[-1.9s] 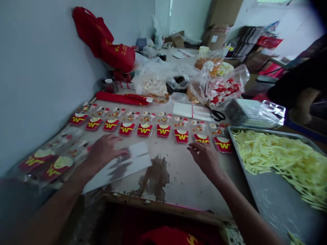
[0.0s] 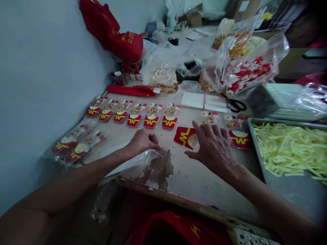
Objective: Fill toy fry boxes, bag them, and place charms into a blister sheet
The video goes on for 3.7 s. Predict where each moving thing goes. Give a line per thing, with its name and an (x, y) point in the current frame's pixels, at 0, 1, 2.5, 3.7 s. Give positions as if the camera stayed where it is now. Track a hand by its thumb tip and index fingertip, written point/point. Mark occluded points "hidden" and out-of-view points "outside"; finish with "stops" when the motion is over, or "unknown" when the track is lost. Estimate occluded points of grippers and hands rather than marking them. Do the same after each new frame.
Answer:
toy fry box blister pack: (194, 139) (186, 146) (170, 161) (165, 160)
clear plastic sleeve bag: (139, 163) (143, 163) (157, 167) (165, 159)
left hand: (161, 149)/(157, 145) (166, 150)/(164, 136) (157, 161)/(159, 154) (161, 158)/(163, 158)
right hand: (188, 149)/(195, 123) (182, 155)/(184, 130) (177, 179)/(182, 162) (185, 173)/(180, 174)

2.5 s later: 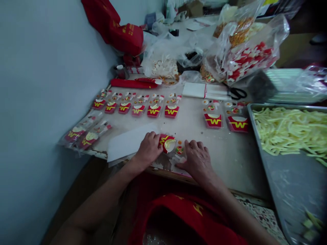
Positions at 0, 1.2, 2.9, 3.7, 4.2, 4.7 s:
toy fry box blister pack: (173, 146) (169, 143) (114, 138) stops
toy fry box blister pack: (213, 114) (213, 114) (213, 114) (213, 114) (213, 113) (206, 133)
clear plastic sleeve bag: (161, 151) (169, 143) (114, 138) stops
clear plastic sleeve bag: hidden hidden (150, 156) (153, 150) (153, 148) hidden
stack of clear plastic bags: (128, 144) (128, 144) (150, 161) (157, 153) (158, 157) (158, 157)
left hand: (160, 145)/(162, 139) (165, 140)/(166, 141) (152, 148)/(151, 138) (164, 136)/(160, 136) (178, 132)/(175, 133) unknown
right hand: (180, 160)/(184, 144) (186, 150)/(182, 153) unknown

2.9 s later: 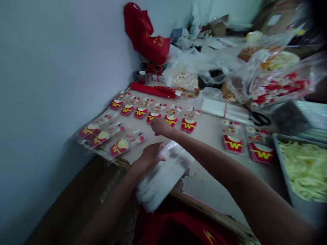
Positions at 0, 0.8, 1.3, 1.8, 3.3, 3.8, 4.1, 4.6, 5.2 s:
toy fry box blister pack: (232, 137) (232, 137) (235, 136) (226, 155) (239, 153) (230, 159) (225, 168) (215, 171) (204, 167)
clear plastic sleeve bag: (162, 169) (174, 166) (177, 163) hidden (180, 171) (180, 168) (176, 170) (177, 168) (191, 169)
stack of clear plastic bags: (163, 176) (179, 172) (181, 178) stops
left hand: (166, 160)/(165, 149) (182, 152)/(178, 151) (199, 150)/(194, 150) unknown

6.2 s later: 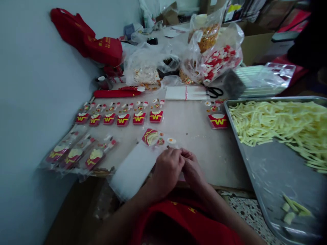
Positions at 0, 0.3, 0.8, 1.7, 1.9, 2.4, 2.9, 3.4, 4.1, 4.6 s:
toy fry box blister pack: (160, 142) (141, 150) (72, 152) stops
toy fry box blister pack: (217, 115) (217, 115) (217, 115) (211, 111) (207, 122) (193, 135) (188, 120) (197, 130) (198, 131) (190, 137)
clear plastic sleeve bag: (160, 142) (141, 150) (72, 152) stops
clear plastic sleeve bag: hidden hidden hidden (133, 159) (136, 155) (134, 154) (137, 160) (142, 167) (140, 164) (140, 161)
left hand: (174, 154)/(178, 155) (147, 166)/(154, 142) (91, 142)/(82, 134) (142, 137)/(139, 135) (146, 135)/(145, 139) (151, 135)/(151, 138) (161, 141)/(154, 141) (163, 151)/(158, 149) (161, 152)/(157, 149) (164, 146)/(161, 136)
right hand: (175, 153)/(178, 157) (160, 152)/(164, 156) (162, 144)/(163, 144) (217, 122)/(215, 124) (204, 134)/(202, 136) (196, 145)/(180, 129) (182, 130)/(180, 102) (187, 139)/(186, 114) (190, 140)/(189, 116) (182, 149)/(180, 124)

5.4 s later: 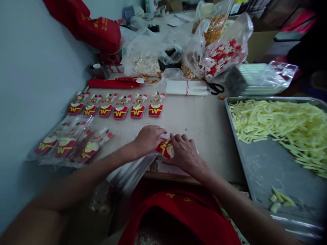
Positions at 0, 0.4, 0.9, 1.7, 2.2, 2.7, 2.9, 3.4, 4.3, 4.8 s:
toy fry box blister pack: (174, 149) (173, 148) (168, 147) (155, 141) (107, 144) (37, 147) (43, 139) stops
toy fry box blister pack: (156, 105) (156, 105) (156, 105) (156, 105) (156, 105) (156, 105) (156, 105) (170, 114) (186, 126) (193, 107)
clear plastic sleeve bag: (141, 162) (162, 153) (167, 148) (155, 141) (107, 144) (37, 147) (43, 139) stops
clear plastic sleeve bag: hidden hidden hidden hidden hidden hidden hidden (136, 157) (135, 148) (139, 152)
stack of clear plastic bags: (132, 170) (132, 170) (132, 170) (132, 170) (132, 170) (132, 170) (134, 161) (138, 160) stops
left hand: (161, 140)/(166, 134) (160, 149)/(161, 139) (163, 142)/(162, 142) (178, 156)/(181, 158) (103, 157)/(104, 127) (58, 127)/(56, 129) (127, 139)/(121, 134) (139, 134)/(134, 135) (152, 123)/(153, 124) (163, 126)/(154, 127)
right hand: (165, 160)/(170, 134) (179, 163)/(185, 145) (174, 163)/(182, 146) (179, 152)/(178, 158) (130, 138)/(131, 138) (159, 137)/(159, 136) (167, 116)/(165, 114) (169, 127)/(168, 129) (190, 132)/(176, 114) (189, 116)/(186, 88)

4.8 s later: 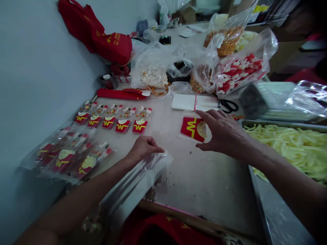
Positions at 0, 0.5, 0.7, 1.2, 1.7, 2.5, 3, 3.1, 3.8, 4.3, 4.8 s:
toy fry box blister pack: (202, 130) (212, 135) (211, 139) (197, 147) (177, 170) (166, 172) (173, 173) (174, 175) (135, 159) (84, 161) (86, 164)
clear plastic sleeve bag: (135, 180) (139, 183) (138, 181) (134, 180) (124, 189) (154, 177) (173, 174) (174, 176) (134, 160) (83, 161) (86, 164)
stack of clear plastic bags: (134, 191) (134, 191) (134, 191) (134, 191) (134, 191) (134, 191) (134, 191) (134, 191) (134, 191) (134, 191) (143, 184)
left hand: (165, 150)/(156, 149) (170, 155)/(162, 153) (172, 158)/(165, 155) (168, 152)/(162, 151) (154, 166)/(155, 164) (149, 172)/(152, 168) (167, 175)/(169, 179) (166, 174)/(169, 177) (101, 185)/(94, 175) (85, 168)/(84, 158) (151, 160)/(144, 155)
right hand: (195, 143)/(194, 112) (202, 144)/(201, 115) (199, 147)/(197, 119) (192, 159)/(185, 132) (180, 185)/(164, 158) (175, 193)/(181, 172) (185, 195)/(195, 171) (193, 193)/(189, 184) (152, 164)/(155, 170) (101, 135)/(102, 136) (144, 138)/(142, 134)

